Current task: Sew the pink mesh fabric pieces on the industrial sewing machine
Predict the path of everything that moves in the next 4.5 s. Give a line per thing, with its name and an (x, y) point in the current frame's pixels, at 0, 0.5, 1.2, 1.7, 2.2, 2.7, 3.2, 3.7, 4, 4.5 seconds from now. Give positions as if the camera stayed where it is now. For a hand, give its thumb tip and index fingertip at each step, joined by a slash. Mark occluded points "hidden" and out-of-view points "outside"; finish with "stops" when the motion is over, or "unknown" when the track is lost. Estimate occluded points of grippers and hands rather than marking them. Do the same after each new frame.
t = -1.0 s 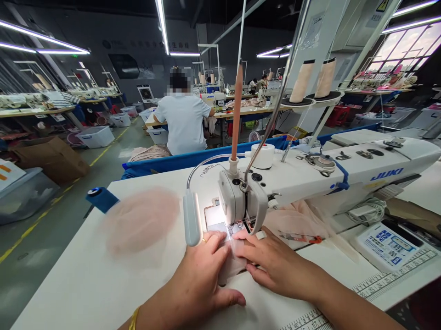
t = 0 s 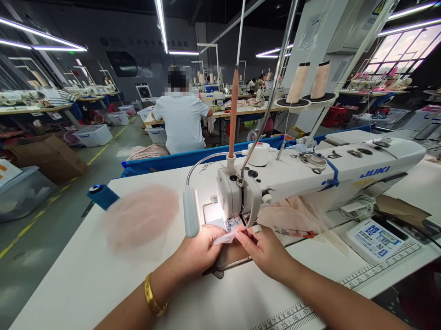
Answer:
round sheer pink mesh piece: (228, 237) (231, 245) (227, 236) (226, 233) (222, 225) (222, 224) (226, 249) (232, 249) (233, 246) (232, 243)
left hand: (221, 238)/(218, 254) (221, 258)/(222, 274) (221, 248)/(230, 252) (219, 246)/(230, 255) (224, 239)/(231, 240) (224, 238)/(231, 239) (217, 233)/(220, 236) (223, 248)/(225, 256) (225, 251)/(229, 261) (225, 250)/(233, 256)
right hand: (239, 232)/(235, 242) (252, 255)/(247, 265) (249, 246)/(237, 251) (249, 244)/(234, 246) (251, 238)/(236, 235) (251, 236)/(236, 233) (243, 245)/(230, 244) (248, 249)/(239, 252) (247, 245)/(245, 255) (249, 245)/(244, 252)

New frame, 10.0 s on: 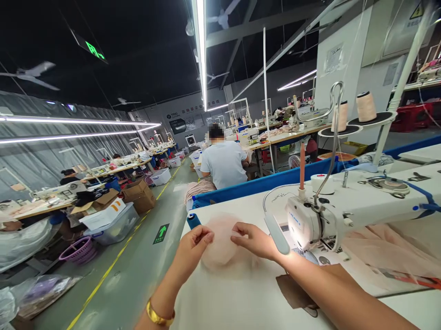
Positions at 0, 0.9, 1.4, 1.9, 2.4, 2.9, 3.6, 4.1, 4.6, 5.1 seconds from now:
round sheer pink mesh piece: (222, 246) (219, 238) (222, 237) (226, 235) stops
round sheer pink mesh piece: hidden hidden hidden (367, 250) (355, 313) (329, 326) (324, 315) (329, 311) (335, 312) (335, 314)
left hand: (213, 232)/(214, 238) (204, 226)/(206, 217) unknown
right hand: (232, 237)/(234, 240) (224, 213)/(227, 209) (255, 266)/(254, 254) (378, 278)/(368, 280) (391, 309)/(366, 292) (338, 321)/(336, 323) (349, 311)/(338, 281) (321, 269)/(318, 269) (324, 270)/(328, 278) (325, 270)/(331, 279)

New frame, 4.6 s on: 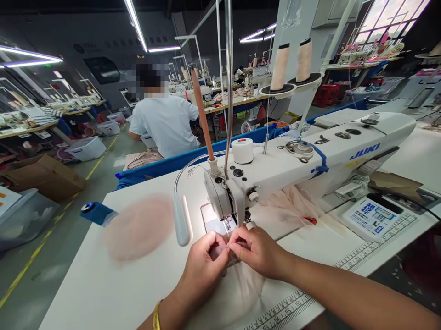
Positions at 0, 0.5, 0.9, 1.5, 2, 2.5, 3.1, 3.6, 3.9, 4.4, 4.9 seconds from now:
round sheer pink mesh piece: (233, 284) (233, 286) (232, 286) (233, 286) (237, 286) (240, 277) (238, 264) (237, 264) (240, 265) (235, 237) (232, 237)
left hand: (230, 245)/(222, 254) (232, 246)/(224, 253) (232, 248)/(223, 252) (235, 249)/(225, 256) (230, 246)/(224, 261) (227, 243)/(233, 248) (226, 243)/(231, 238) (225, 244)/(232, 237) (243, 300)/(234, 256) (222, 251)/(228, 244) (231, 249)/(227, 256)
right hand: (233, 244)/(236, 251) (235, 244)/(237, 252) (235, 245)/(237, 253) (235, 246)/(237, 253) (238, 242)/(241, 249) (237, 234)/(234, 239) (240, 228)/(229, 228) (241, 228)/(231, 228) (245, 278)/(238, 250) (242, 231)/(239, 234) (241, 230)/(239, 237)

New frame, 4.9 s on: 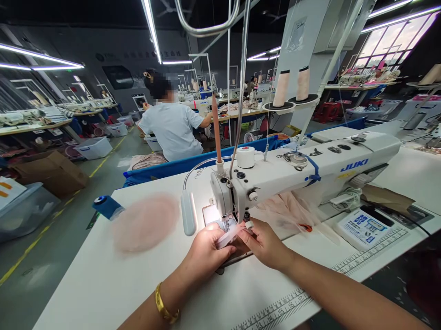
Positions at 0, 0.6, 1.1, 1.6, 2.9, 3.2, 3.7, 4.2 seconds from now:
round sheer pink mesh piece: (232, 236) (233, 250) (232, 244) (229, 238) (232, 243) (229, 238) (228, 235) (223, 226)
left hand: (230, 247)/(225, 254) (228, 258)/(234, 269) (229, 246)/(237, 254) (224, 237)/(231, 247) (221, 249)/(229, 261) (221, 245)/(230, 253) (218, 247)/(225, 258) (222, 235)/(226, 242)
right hand: (240, 229)/(238, 236) (243, 255)/(249, 261) (241, 244)/(244, 248) (238, 236)/(235, 241) (244, 245)/(247, 251) (243, 243)/(241, 249) (244, 241)/(239, 246) (242, 234)/(233, 231)

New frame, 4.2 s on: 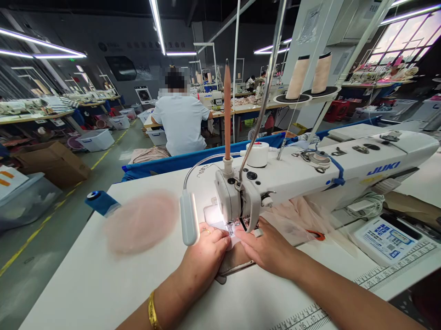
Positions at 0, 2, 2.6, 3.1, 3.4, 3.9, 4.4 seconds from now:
round sheer pink mesh piece: (226, 229) (241, 262) (234, 248) (235, 248) (232, 242) (226, 230) (230, 238)
left hand: (225, 240)/(229, 247) (230, 257)/(237, 263) (226, 247)/(233, 253) (228, 255)/(233, 269) (225, 246)/(231, 257) (224, 241)/(229, 252) (226, 245)/(230, 245)

